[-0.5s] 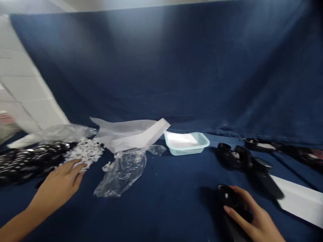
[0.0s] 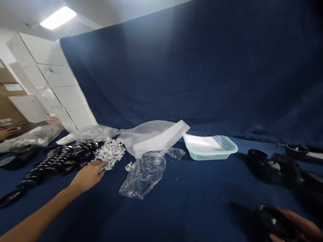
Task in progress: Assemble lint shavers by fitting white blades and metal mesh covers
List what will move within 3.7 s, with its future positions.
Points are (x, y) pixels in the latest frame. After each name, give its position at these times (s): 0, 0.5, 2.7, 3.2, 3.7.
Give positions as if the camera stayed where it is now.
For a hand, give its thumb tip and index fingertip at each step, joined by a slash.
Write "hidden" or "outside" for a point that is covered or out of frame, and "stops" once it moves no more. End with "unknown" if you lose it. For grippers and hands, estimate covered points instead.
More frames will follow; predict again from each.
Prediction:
white plastic blade: hidden hidden hidden (265, 221) (262, 228)
left hand: (108, 169)/(108, 163) (124, 156)/(123, 153) unknown

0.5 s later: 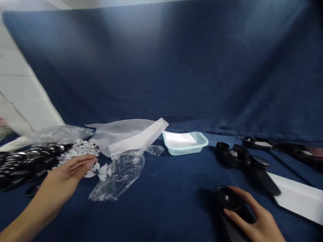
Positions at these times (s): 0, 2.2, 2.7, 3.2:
black lint shaver body with open head: (235, 219) (244, 228) (247, 229) (251, 224)
white plastic blade: hidden hidden (219, 202) (217, 208)
right hand: (228, 210)/(230, 192) (228, 209)/(230, 184) (231, 211)/(233, 186) (240, 202)/(239, 179)

